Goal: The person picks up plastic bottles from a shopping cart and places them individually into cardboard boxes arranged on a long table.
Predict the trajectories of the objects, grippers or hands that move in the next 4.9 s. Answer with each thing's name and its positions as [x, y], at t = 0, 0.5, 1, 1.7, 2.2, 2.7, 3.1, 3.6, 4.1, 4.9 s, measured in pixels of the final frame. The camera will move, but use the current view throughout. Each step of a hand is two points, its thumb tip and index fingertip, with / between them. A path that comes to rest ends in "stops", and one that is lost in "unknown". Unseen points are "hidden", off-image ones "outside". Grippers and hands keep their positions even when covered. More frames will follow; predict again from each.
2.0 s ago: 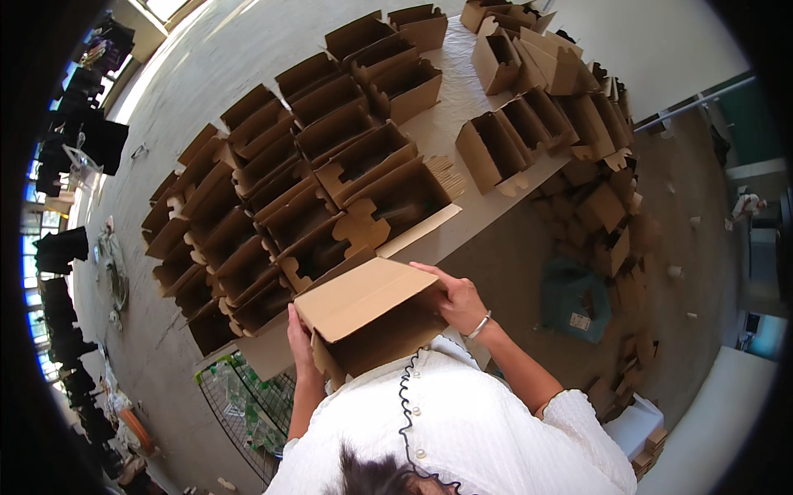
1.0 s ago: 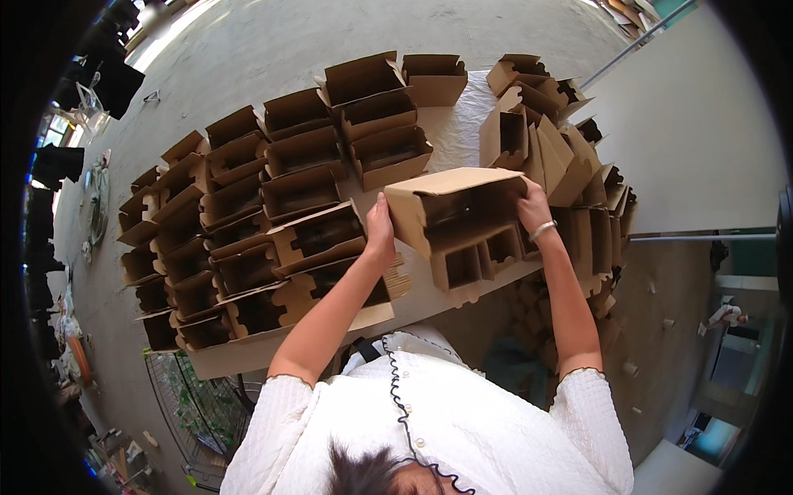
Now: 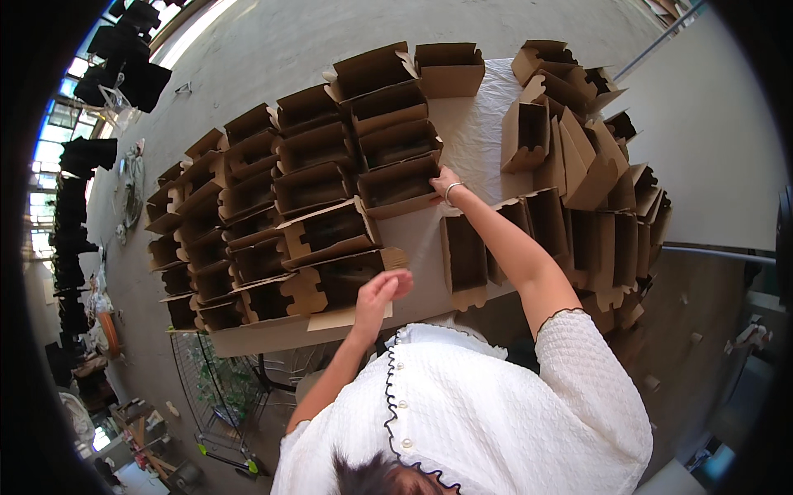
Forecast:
open brown cardboard box: [465, 256] [465, 256] [465, 256] [464, 246] [462, 245] [436, 259] [304, 348] [287, 400] [245, 390] [234, 367]
left hand: [394, 278]/[404, 270] [324, 326]/[331, 316] [312, 345]/[316, 335] [316, 332]/[322, 324] [318, 337]/[322, 328] [336, 336]/[332, 324] [265, 391]/[249, 383] [261, 428]/[264, 423] [220, 411]/[224, 409] [207, 394]/[194, 396]
right hand: [431, 177]/[433, 172] [429, 135]/[443, 139] [422, 137]/[425, 140] [472, 283]/[491, 279] [483, 261]/[486, 258] [480, 278]/[481, 258] [347, 346]/[321, 338] [285, 405]/[272, 400] [240, 378]/[246, 377] [221, 353]/[226, 357]

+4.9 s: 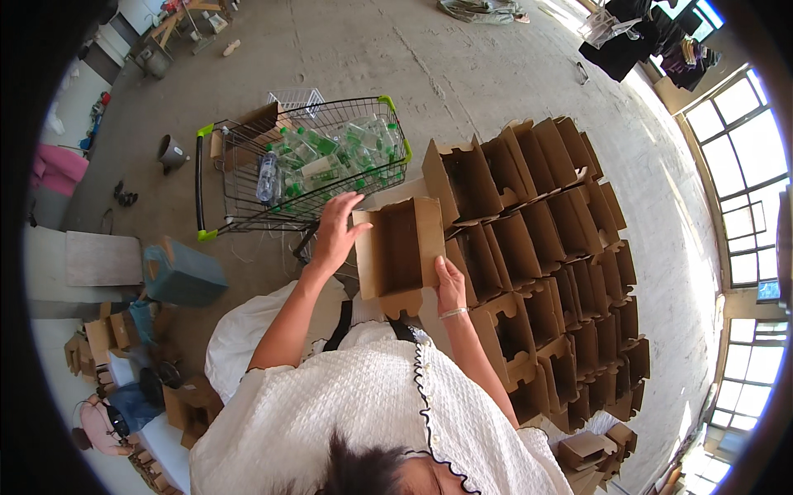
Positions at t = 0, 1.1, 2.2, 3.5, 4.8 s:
open brown cardboard box: [399, 251] [407, 208] [406, 203] [406, 213] [403, 213]
clear plastic bottle with green cap: hidden hidden [373, 140] hidden [406, 215]
left hand: [367, 223]/[361, 197] [395, 177]/[390, 184] [351, 125]/[353, 128] [392, 185]/[389, 186] [384, 179]/[379, 181]
right hand: [439, 258]/[429, 259] [398, 227]/[433, 204] [399, 230]/[434, 209] [409, 232]/[422, 222] [419, 253]/[434, 267]

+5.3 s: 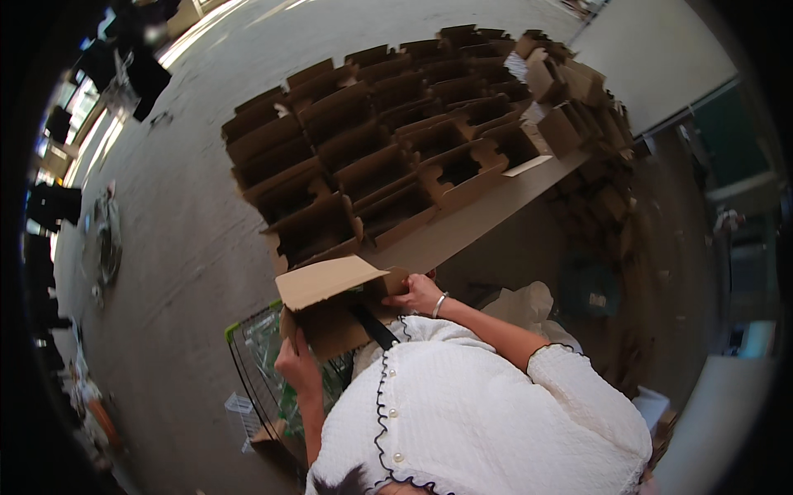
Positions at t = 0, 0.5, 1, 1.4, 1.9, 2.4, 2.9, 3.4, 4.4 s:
open brown cardboard box: [337, 303] [373, 252] [528, 186] [593, 175] [570, 123] [534, 117] [520, 45] [497, 63] [503, 58]
clear plastic bottle with green cap: hidden hidden hidden [590, 176] [566, 128] [533, 123] [517, 52] [497, 69] hidden
left hand: [300, 331]/[297, 333] [339, 303]/[331, 297] [541, 185]/[544, 171] [548, 159]/[553, 151] [515, 130]/[517, 125] [541, 143]/[537, 139] [557, 140]/[553, 137] [557, 147]/[551, 145] [560, 138]/[555, 134]
right hand: [389, 300]/[397, 293] [424, 258]/[424, 253] [556, 214]/[555, 216] [600, 205]/[598, 209] [590, 142]/[594, 147] [562, 120]/[562, 119] [544, 52]/[543, 49] [517, 62]/[516, 61] [540, 86]/[542, 89]

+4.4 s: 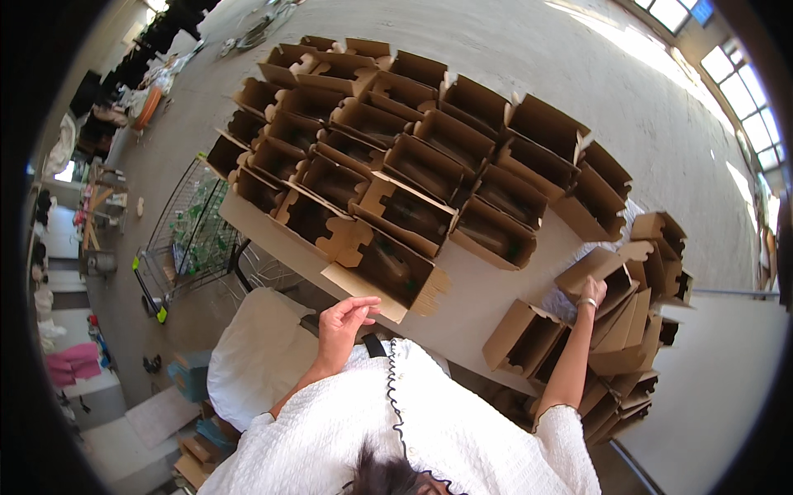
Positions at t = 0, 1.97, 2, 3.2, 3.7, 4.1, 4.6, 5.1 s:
open brown cardboard box: [592, 275] [238, 226] [238, 225] [270, 223] [283, 227] [267, 225] [249, 220] [241, 215]
clear plastic bottle with green cap: hidden hidden hidden hidden [228, 232] [225, 231] [166, 201] [232, 221]
left hand: [366, 308]/[377, 300] [238, 236]/[237, 242] [238, 236]/[237, 241] [207, 212]/[207, 209] [219, 233]/[228, 233] [214, 234]/[224, 236] [160, 210]/[175, 199] [223, 226]/[231, 211]
right hand: [590, 276]/[590, 283] [267, 244]/[287, 225] [267, 243]/[286, 225] [292, 236]/[303, 242] [307, 241]/[315, 246] [288, 237]/[296, 246] [274, 229]/[281, 240] [268, 231]/[274, 236]

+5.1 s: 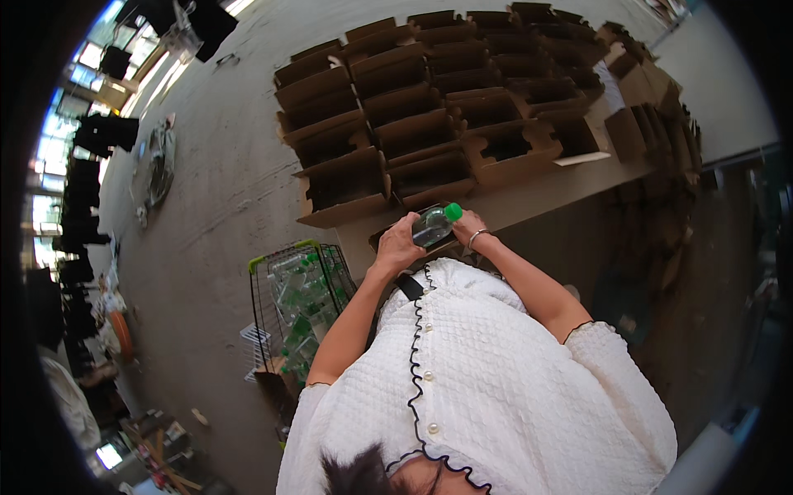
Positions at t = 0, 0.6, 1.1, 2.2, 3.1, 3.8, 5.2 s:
open brown cardboard box: [411, 230] [411, 229] [409, 233] [446, 236] [654, 192] [666, 111] [581, 69]
left hand: [422, 245]/[418, 221] [400, 244]/[400, 237] [422, 253]/[423, 251] [352, 279]/[354, 271] [448, 224]/[451, 217] [488, 155]/[492, 152] [569, 205]/[561, 201]
right hand: [453, 216]/[456, 220] [450, 224]/[450, 226] [447, 226]/[449, 224] [497, 233]/[494, 230] [679, 211]/[675, 205] [694, 131]/[692, 131] [596, 72]/[591, 71]

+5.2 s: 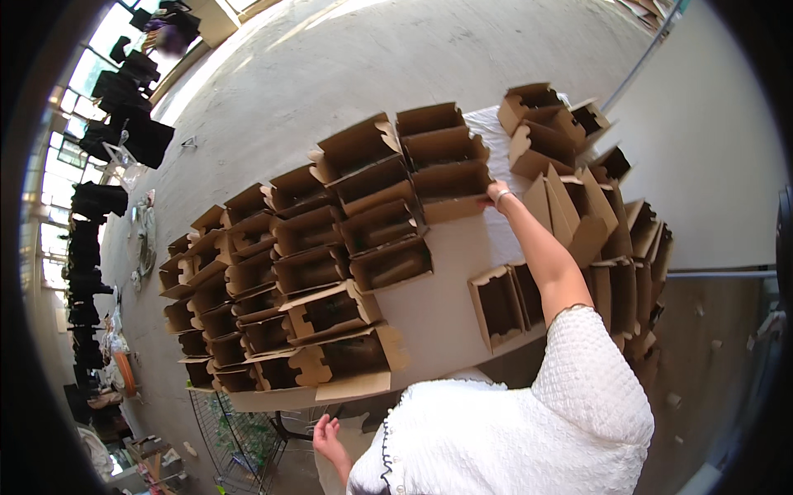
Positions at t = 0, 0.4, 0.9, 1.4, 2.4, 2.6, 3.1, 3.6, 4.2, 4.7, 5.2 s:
open brown cardboard box: [498, 307] [498, 307] [497, 301] [506, 303] [339, 458] [326, 452] [254, 446] [241, 413] [255, 386] [255, 386] [278, 380]
left hand: [329, 427]/[327, 419] [324, 411]/[323, 402] [319, 413]/[317, 405] [329, 424]/[328, 416] [334, 492]/[332, 491] [306, 483]/[311, 480] [242, 462]/[246, 460] [237, 458]/[237, 455] [269, 475]/[268, 473] [233, 449]/[236, 448] [239, 429]/[247, 430]
right hand: [480, 185]/[476, 181] [511, 228]/[511, 222] [500, 325]/[507, 335] [513, 329]/[512, 325] [364, 429]/[349, 417] [349, 429]/[350, 422] [262, 443]/[262, 437] [251, 419]/[251, 414] [268, 389]/[271, 382] [262, 392]/[264, 389] [278, 388]/[282, 381]

